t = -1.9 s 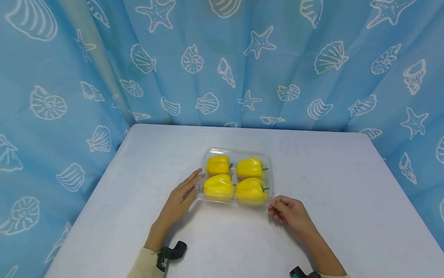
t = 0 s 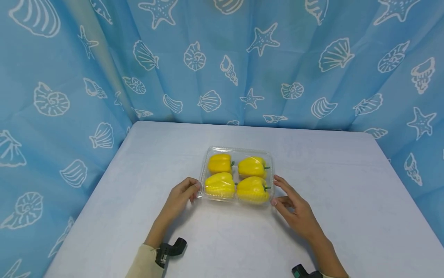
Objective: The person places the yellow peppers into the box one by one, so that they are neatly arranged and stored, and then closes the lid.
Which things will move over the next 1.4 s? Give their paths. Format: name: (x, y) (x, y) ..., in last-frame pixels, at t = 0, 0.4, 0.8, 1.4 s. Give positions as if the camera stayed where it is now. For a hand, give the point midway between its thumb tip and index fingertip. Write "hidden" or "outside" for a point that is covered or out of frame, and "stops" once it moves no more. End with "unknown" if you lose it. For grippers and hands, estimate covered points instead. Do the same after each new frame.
left hand: (205, 182) (204, 191) stops

